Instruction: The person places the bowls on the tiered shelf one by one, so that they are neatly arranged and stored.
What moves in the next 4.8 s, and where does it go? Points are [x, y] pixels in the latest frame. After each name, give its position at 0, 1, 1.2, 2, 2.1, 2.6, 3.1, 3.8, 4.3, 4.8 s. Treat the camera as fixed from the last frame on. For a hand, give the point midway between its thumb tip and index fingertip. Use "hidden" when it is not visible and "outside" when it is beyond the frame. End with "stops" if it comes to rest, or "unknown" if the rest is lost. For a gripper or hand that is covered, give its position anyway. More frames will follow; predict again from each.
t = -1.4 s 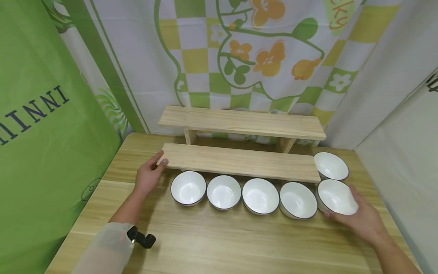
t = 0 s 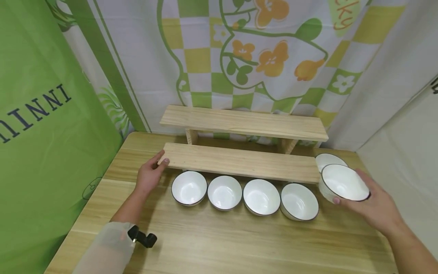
white bowl with dark rim: [344, 185] [315, 168] [309, 166] [288, 156] [284, 155] [270, 144] [256, 136] [240, 128] [231, 123] [223, 119]
right hand: [347, 181] [318, 166] [312, 164] [291, 153] [287, 152] [274, 142] [260, 134] [244, 126] [236, 121] [227, 117]

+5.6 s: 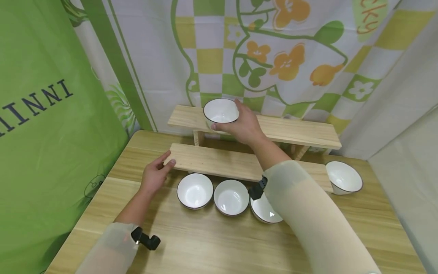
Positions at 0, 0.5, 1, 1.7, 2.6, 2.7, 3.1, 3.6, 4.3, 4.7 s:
right hand: [228, 112] [219, 110] [222, 109] [238, 112] [260, 123] [263, 124] [270, 130] [283, 137] [297, 146] [305, 151]

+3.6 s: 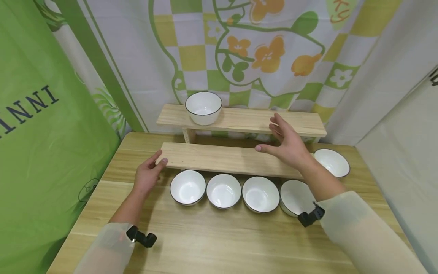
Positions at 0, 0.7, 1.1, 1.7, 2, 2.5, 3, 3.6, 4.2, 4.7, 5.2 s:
right hand: [268, 129] [283, 137] [291, 141] [299, 149] [305, 152] [315, 155] [326, 158] [337, 162] stops

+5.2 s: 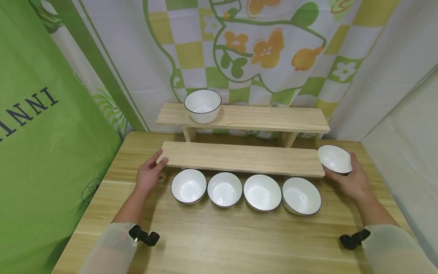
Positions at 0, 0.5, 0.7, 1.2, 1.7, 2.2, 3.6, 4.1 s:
white bowl with dark rim: [335, 161] [343, 161] [347, 160] [351, 158] [349, 156] [349, 154] [328, 140] [313, 134]
right hand: [341, 160] [349, 161] [354, 161] [358, 159] [356, 156] [355, 155] [335, 139] [322, 133]

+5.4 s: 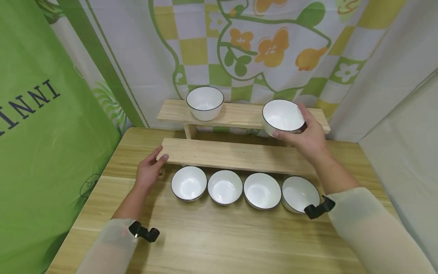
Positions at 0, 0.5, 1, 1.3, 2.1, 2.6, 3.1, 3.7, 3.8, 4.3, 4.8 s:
white bowl with dark rim: [283, 118] [269, 112] [258, 108] [255, 106] stops
right hand: [290, 118] [276, 112] [265, 108] [261, 106] [259, 104] [267, 108] [282, 112] [292, 123] [293, 126] [302, 137] [300, 151]

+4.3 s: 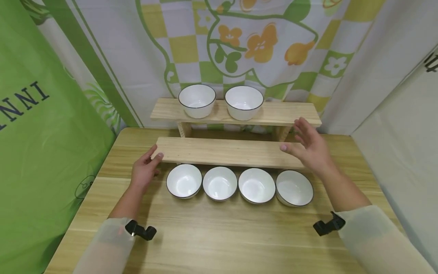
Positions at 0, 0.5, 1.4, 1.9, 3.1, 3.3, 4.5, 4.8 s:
white bowl with dark rim: [294, 189] [294, 189] [294, 189] [294, 189] [295, 192] [295, 192] [300, 187] [301, 183]
right hand: [293, 132] [292, 145] [295, 166] [298, 175] [299, 188] [299, 188] [304, 184] [307, 180]

